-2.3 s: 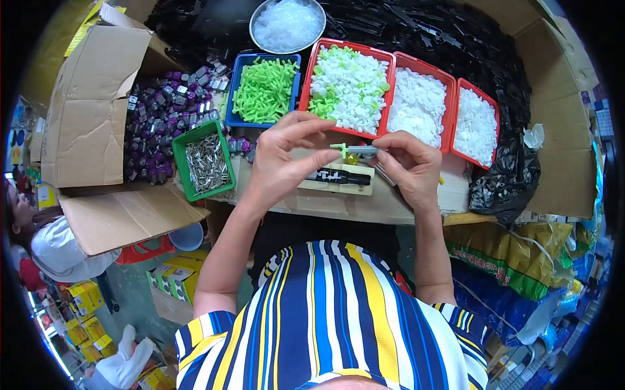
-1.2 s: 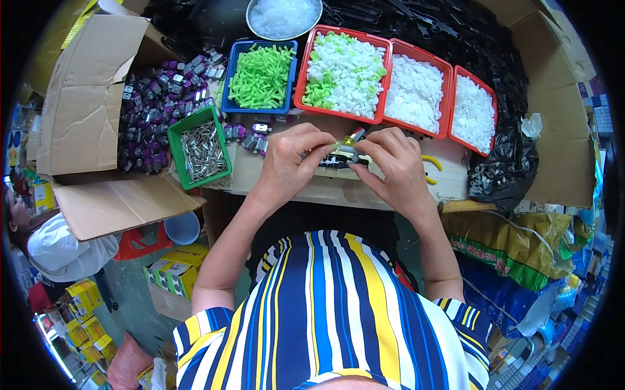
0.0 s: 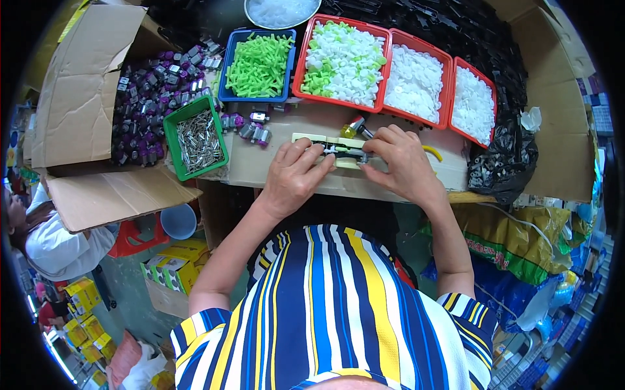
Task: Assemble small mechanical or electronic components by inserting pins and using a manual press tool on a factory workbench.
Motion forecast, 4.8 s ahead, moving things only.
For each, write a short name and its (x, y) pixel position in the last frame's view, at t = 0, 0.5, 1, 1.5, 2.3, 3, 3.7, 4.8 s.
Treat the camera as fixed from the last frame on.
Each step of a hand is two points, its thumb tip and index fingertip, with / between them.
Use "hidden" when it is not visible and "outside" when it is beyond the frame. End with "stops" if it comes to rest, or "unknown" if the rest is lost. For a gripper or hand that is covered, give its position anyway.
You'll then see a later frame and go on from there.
left hand: (327, 171)/(329, 158) (326, 171)/(329, 158) (325, 170)/(329, 158) (326, 170)/(330, 156) (325, 168)/(329, 158) (341, 156)/(342, 145) stops

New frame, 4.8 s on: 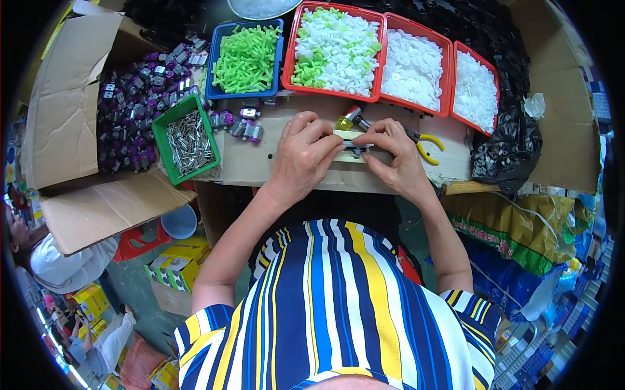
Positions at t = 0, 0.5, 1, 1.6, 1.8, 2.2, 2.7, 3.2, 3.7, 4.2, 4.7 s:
black plastic housing cover: hidden hidden hidden (353, 50) (340, 109) (335, 132) (349, 137) (329, 140) (329, 142) (351, 114) (373, 137)
left hand: (338, 148)/(336, 141) (335, 150)/(334, 139) (330, 143)/(323, 139) (305, 92)/(320, 76) (303, 100)/(317, 108) (312, 141)/(321, 120) (256, 146)/(243, 124) (272, 152)/(265, 132) (301, 153)/(304, 134) (312, 154)/(314, 136) (338, 149)/(339, 141)
right hand: (369, 160)/(361, 142) (411, 92)/(406, 71) outside (412, 69)/(406, 55) (384, 124)/(378, 109) (358, 145)/(352, 119) (363, 148)/(364, 127) (347, 151)/(347, 131) (346, 153)/(346, 132) (368, 131)/(370, 114) (375, 151)/(380, 135)

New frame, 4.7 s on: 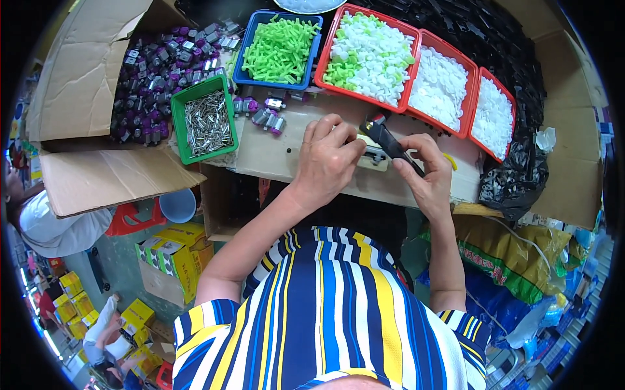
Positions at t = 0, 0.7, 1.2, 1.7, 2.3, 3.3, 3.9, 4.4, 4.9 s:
black plastic housing cover: (393, 146) (367, 169) (367, 171) (401, 150) (346, 146) (362, 149) stops
yellow-faced mallet with black handle: (374, 124) (374, 124) (374, 124) (374, 124) (374, 124) (404, 158) (398, 173) (430, 171) (418, 175)
left hand: (357, 153)/(360, 145) (353, 155)/(357, 147) (357, 153)/(358, 145) (335, 149)/(340, 134) (298, 141)/(298, 131) (342, 158)/(351, 144) stops
right hand: (393, 160)/(400, 145) (379, 182)/(382, 161) (380, 182)/(381, 162) (404, 162)/(411, 141) (369, 161)/(369, 140) (412, 178)/(420, 164) (408, 196)/(406, 180) (432, 196)/(435, 175) (421, 196)/(424, 178)

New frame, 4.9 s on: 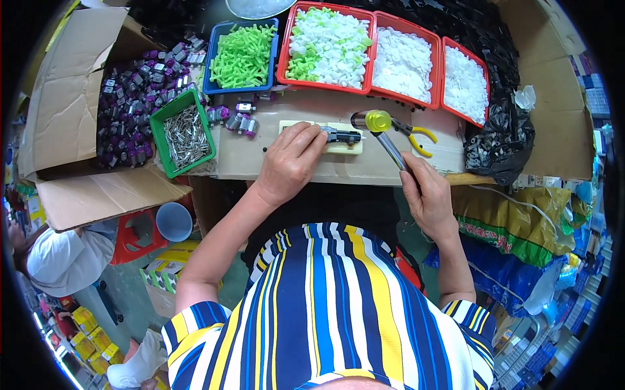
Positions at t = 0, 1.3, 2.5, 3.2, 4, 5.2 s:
black plastic housing cover: (336, 136) (323, 134) (334, 135) (323, 134) (336, 133) (360, 187)
black housing base with gears: (336, 138) (336, 138) (336, 138) (336, 138) (338, 142) (385, 197)
yellow-faced mallet with black handle: (394, 152) (380, 142) (367, 166) (333, 142) (394, 144) (394, 144)
left hand: (319, 149)/(323, 133) (300, 156)/(301, 138) (322, 154)/(323, 134) (255, 153)/(253, 139) (321, 141)/(326, 121) (321, 195)/(331, 170)
right hand: (402, 173)/(401, 155) (393, 164)/(385, 135) (390, 181)/(381, 157) (354, 162)/(351, 142) (389, 172)/(391, 157) (375, 201)/(381, 178)

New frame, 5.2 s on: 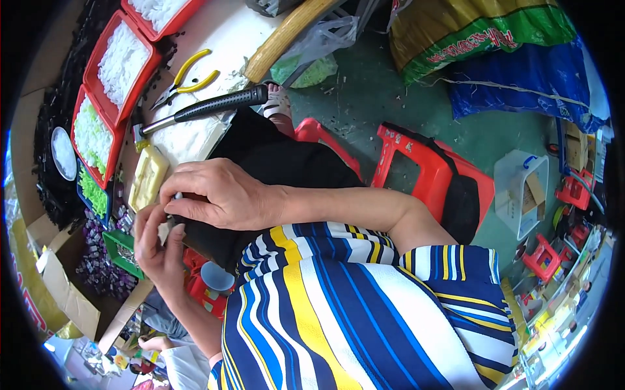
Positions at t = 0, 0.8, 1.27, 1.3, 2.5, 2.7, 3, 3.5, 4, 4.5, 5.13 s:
black plastic housing cover: (176, 203) (167, 217) (149, 220) (149, 220) (159, 219) (163, 220) (167, 261) (156, 265) (156, 252) (163, 164) (190, 74)
black housing base with gears: (176, 203) (173, 214) (155, 216) (155, 215) (165, 214) (168, 215) (174, 255) (162, 259) (158, 249) (163, 165) (192, 72)
yellow-handled pliers: (184, 84) (186, 83) (192, 65) (192, 61) (192, 186) (197, 187) (202, 203) (178, 196) (372, 91) (337, 114) (323, 101)
left hand: (179, 227)/(164, 207) (180, 216)/(172, 195) (153, 226)/(158, 203) (151, 226)/(158, 203) (166, 220)/(160, 200) (171, 221)/(167, 201) (155, 245)/(180, 241) (140, 255)/(162, 241) (135, 243)/(153, 225) (144, 152)/(161, 152) (183, 65)/(194, 79)
right hand: (172, 217)/(162, 190) (212, 79)/(206, 69) (210, 66)/(214, 61) (210, 65)/(213, 62) (216, 192)/(207, 180) (218, 198)/(217, 178) (226, 211)/(222, 191) (203, 218)/(206, 185) (357, 85)/(348, 86) (331, 115)/(334, 121) (321, 109)/(321, 112)

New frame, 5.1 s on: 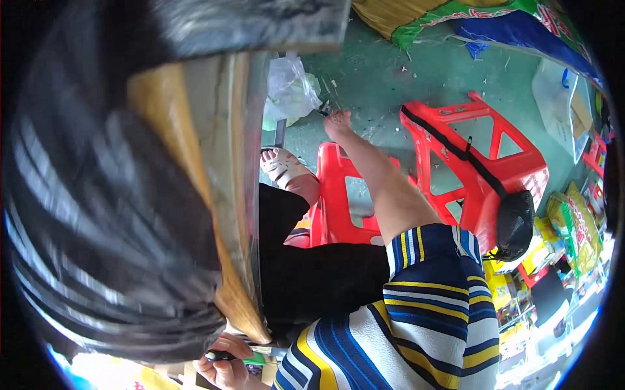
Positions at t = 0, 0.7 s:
left hand: (215, 366)/(218, 336) (196, 370)/(197, 345)

